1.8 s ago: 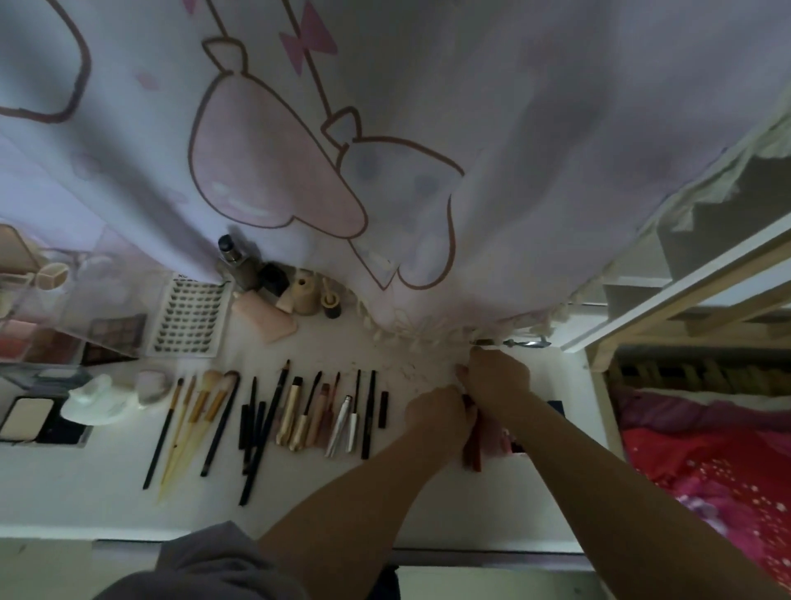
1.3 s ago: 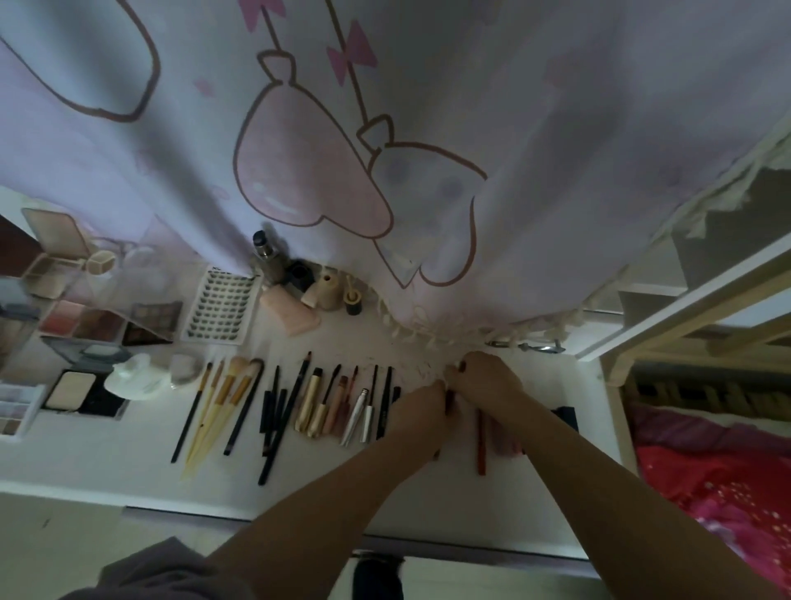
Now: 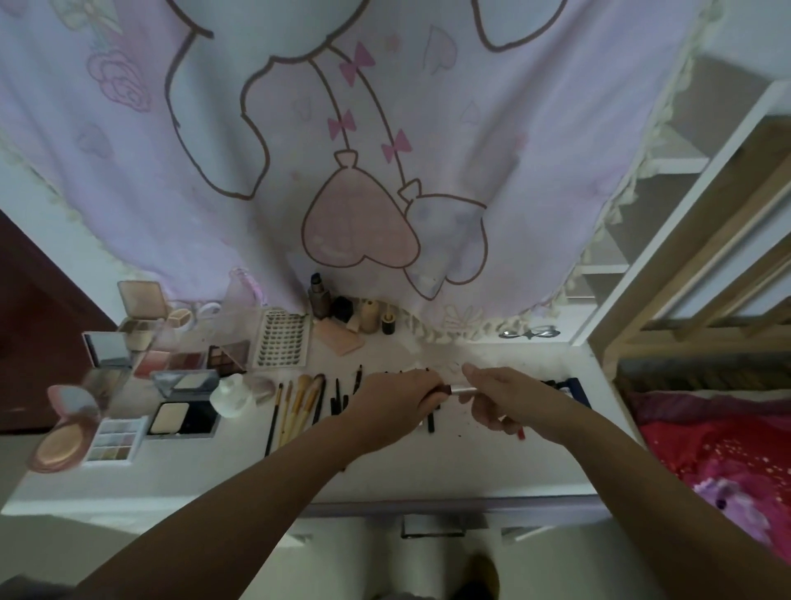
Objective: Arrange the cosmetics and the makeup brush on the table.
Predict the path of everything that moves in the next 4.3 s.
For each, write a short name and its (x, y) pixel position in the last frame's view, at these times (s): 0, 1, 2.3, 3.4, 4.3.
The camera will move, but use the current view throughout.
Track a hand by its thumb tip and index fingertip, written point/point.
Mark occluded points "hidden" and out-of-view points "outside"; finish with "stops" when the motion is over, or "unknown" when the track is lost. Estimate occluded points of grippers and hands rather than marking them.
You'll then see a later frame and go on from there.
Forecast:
slim dark red lip gloss tube: (440, 390) (503, 360) (431, 386) (430, 418) (430, 418)
slim silver lip gloss wand: (463, 388) (539, 354) (543, 363) (460, 394) (460, 394)
red lip liner pencil: (517, 401) (517, 401) (517, 401) (512, 409) (502, 374)
left hand: (443, 389)/(437, 389) (510, 359)/(498, 356) (440, 379)/(437, 386) (504, 386)/(492, 390) (497, 374)/(494, 372)
right hand: (458, 368)/(458, 401) (529, 345)/(540, 365) (544, 370)/(544, 382) (502, 357)/(515, 365) (499, 359)/(516, 383)

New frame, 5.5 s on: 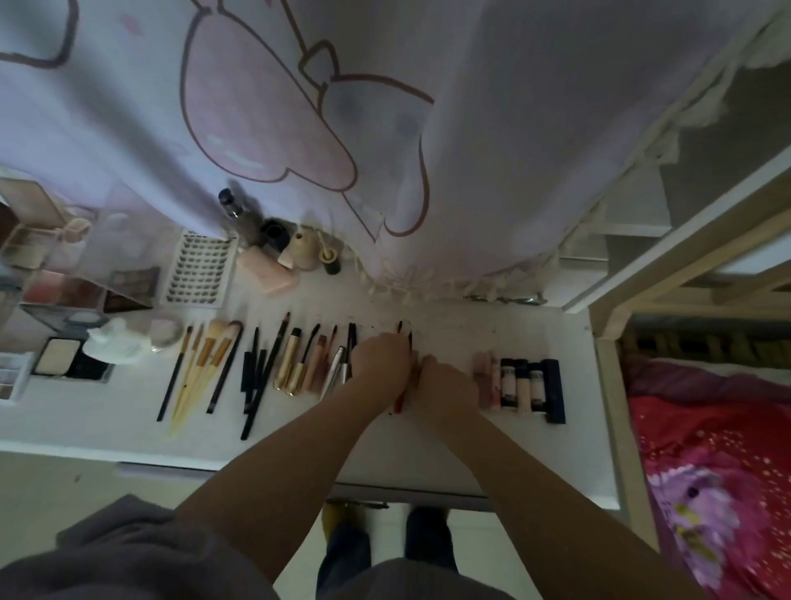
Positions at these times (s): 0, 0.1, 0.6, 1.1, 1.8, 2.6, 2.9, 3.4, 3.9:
dusty pink lip gloss bottle: (482, 390) (482, 390) (485, 379) (459, 353) (433, 363) (423, 359) (426, 367) (428, 383) (413, 361)
dusty pink applicator cap: (481, 362) (481, 362) hidden hidden (453, 362) (446, 361) (452, 371) (449, 385) (468, 357)
left hand: (406, 347)/(390, 357) (407, 346)/(389, 357) (487, 369)/(466, 376) (464, 364)/(446, 359) (423, 368)/(421, 366) (422, 362)/(420, 359) (423, 369)/(425, 361) (426, 383)/(421, 381) (423, 371)/(417, 356)
right hand: (415, 367)/(424, 371) (412, 366)/(422, 373) (490, 341)/(495, 353) (453, 325)/(472, 366) (437, 333)/(441, 364) (437, 355)/(439, 358) (444, 342)/(446, 379) (447, 384)/(448, 382) (461, 357)/(462, 359)

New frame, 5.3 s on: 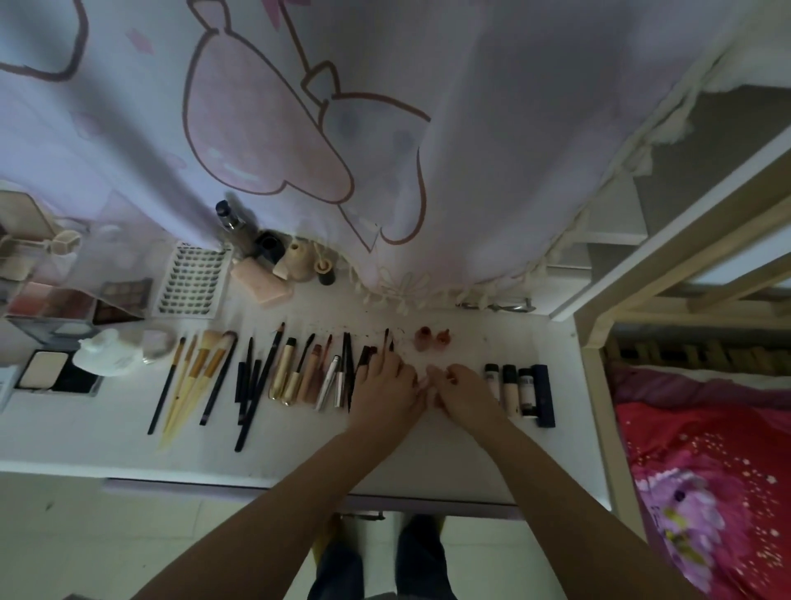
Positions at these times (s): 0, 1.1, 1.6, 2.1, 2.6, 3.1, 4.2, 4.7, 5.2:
small pink lip balm: (429, 391) (418, 375) (410, 358) stops
translucent pink lip balm cap: hidden (459, 374) (431, 364) stops
pale pink lip tint bottle: (493, 387) (493, 387) (493, 387) (493, 387) (481, 378) (474, 387) (453, 473) (460, 448) (449, 454)
black and silver applicator cap: (491, 369) (491, 369) (491, 369) (491, 369) (480, 360) hidden (473, 477) (481, 448) (485, 438)
left hand: (418, 386)/(403, 378) (416, 379)/(420, 368) (410, 366)/(409, 355) (400, 396)/(394, 389) (484, 384)/(471, 380) (473, 391)/(460, 396) (457, 473)/(445, 481) (466, 447)/(455, 453) (447, 451)/(449, 471)
right hand: (427, 363)/(432, 383) (453, 368)/(453, 369) (430, 366)/(430, 360) (493, 363)/(485, 353) (469, 353)/(482, 364) (468, 366)/(480, 391) (471, 458)/(466, 479) (473, 430)/(476, 455) (477, 442)/(477, 435)

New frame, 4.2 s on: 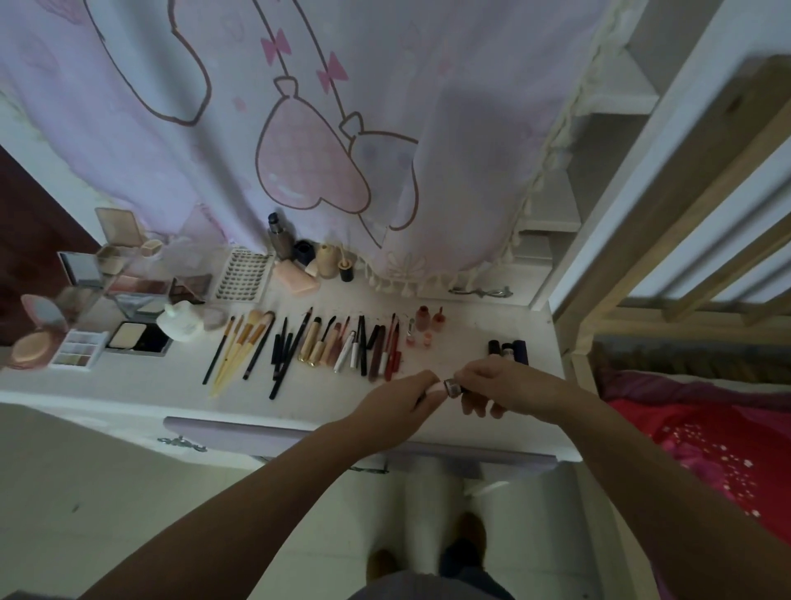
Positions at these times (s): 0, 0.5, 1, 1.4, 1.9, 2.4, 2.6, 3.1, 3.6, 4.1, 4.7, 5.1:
pale pink lip tint bottle: (439, 388) (447, 381) (439, 387) (414, 361) (401, 356) stops
black and silver applicator cap: (454, 388) (463, 378) (467, 376) (456, 358) (424, 358) stops
beige lip gloss tube: (508, 356) (508, 356) (508, 356) (508, 356) (508, 356) (508, 356) (508, 356) (479, 334) (480, 334) (482, 352) (486, 351) (488, 355)
black applicator cap: (507, 348) (507, 348) (507, 348) (507, 348) (507, 348) (507, 348) (507, 348) (486, 339) (484, 337) (491, 350) (497, 349) (501, 351)
left hand: (442, 389)/(434, 398) (452, 382)/(444, 391) (437, 386)/(439, 404) (419, 362)/(415, 360) (407, 360)/(401, 353) (411, 399)/(404, 395) (488, 370)/(481, 362) (480, 345)/(472, 344) (486, 339)/(478, 349) (485, 356)/(479, 366) (490, 354)/(482, 364) (494, 358)/(482, 363)
right hand: (452, 375)/(449, 393) (456, 365)/(460, 387) (462, 382)/(462, 378) (452, 363)/(444, 359) (422, 364)/(422, 360) (476, 347)/(468, 345) (498, 327)/(491, 331) (469, 325)/(493, 341) (477, 327)/(481, 337) (479, 337)/(493, 362) (484, 337)/(493, 350) (493, 344)/(494, 349)

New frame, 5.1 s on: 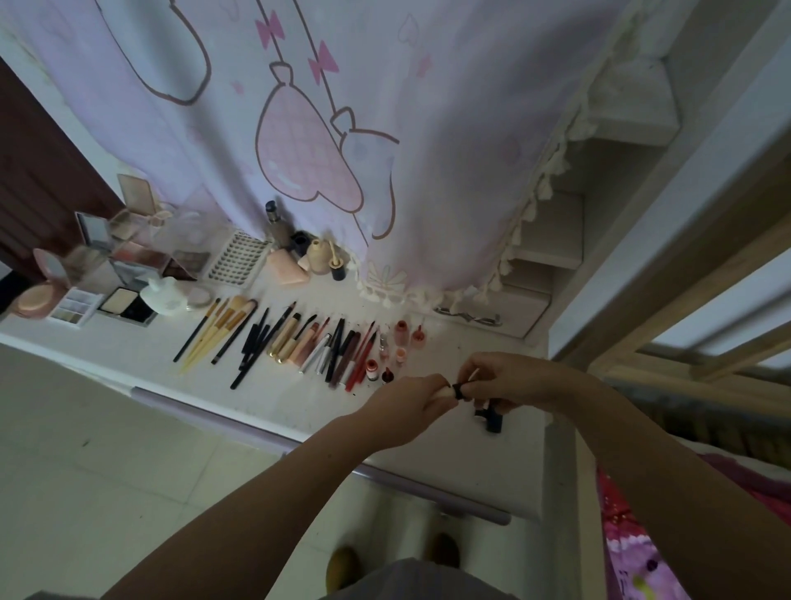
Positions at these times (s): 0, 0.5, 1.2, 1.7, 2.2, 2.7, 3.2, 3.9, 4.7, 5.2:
beige lip gloss tube: (444, 392) (442, 384) (445, 350) stops
black applicator cap: (461, 391) (504, 370) (464, 344) stops
pale pink lip tint bottle: (482, 402) (482, 402) (482, 402) (482, 402) (467, 378) (454, 392) (437, 394) (434, 391) (430, 365) (431, 370)
black and silver applicator cap: (485, 381) (485, 381) (485, 381) (485, 381) (476, 383) (464, 387) (452, 395) (501, 388) (458, 367) (450, 374)
left hand: (454, 396)/(443, 398) (448, 381)/(445, 389) (448, 350)/(447, 347) (448, 372)/(436, 363) (472, 378)/(457, 381) (462, 394)/(455, 401) (448, 397)/(439, 400) (438, 389)/(430, 400) (434, 368)/(431, 363) (434, 401)/(424, 391)
right hand: (455, 381)/(457, 386) (504, 370)/(495, 377) (461, 350)/(460, 343) (476, 355)/(475, 349) (467, 362)/(478, 375) (453, 374)/(462, 395) (445, 384)/(444, 388) (492, 387)/(493, 382) (453, 368)/(455, 360) (480, 369)/(479, 364)

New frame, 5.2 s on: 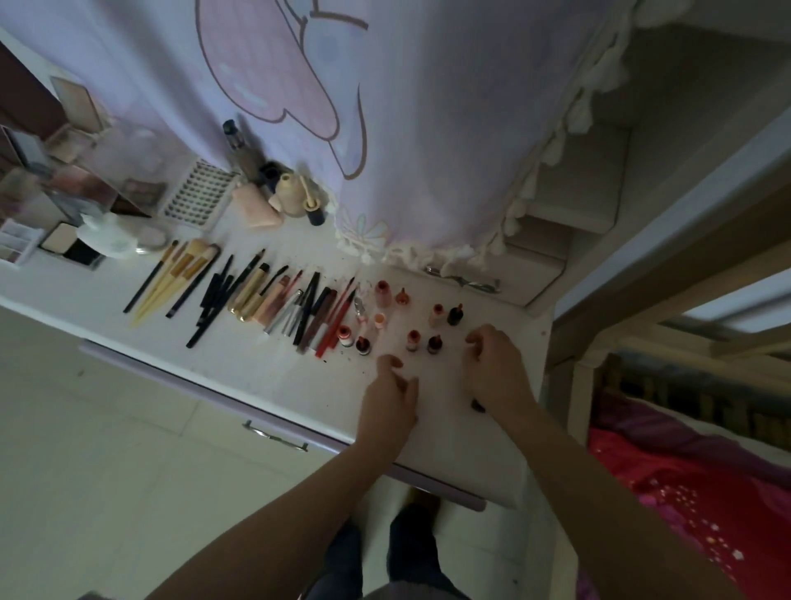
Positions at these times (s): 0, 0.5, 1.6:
dark navy square lipstick: (478, 405) (467, 395) (396, 386)
dark navy square lipstick cap: (489, 381) (482, 401) (467, 412)
left hand: (415, 375)/(405, 362) (467, 397)/(457, 391) (409, 384)/(414, 383)
right hand: (471, 341)/(471, 334) (467, 373)/(474, 392) (471, 389)/(460, 381)

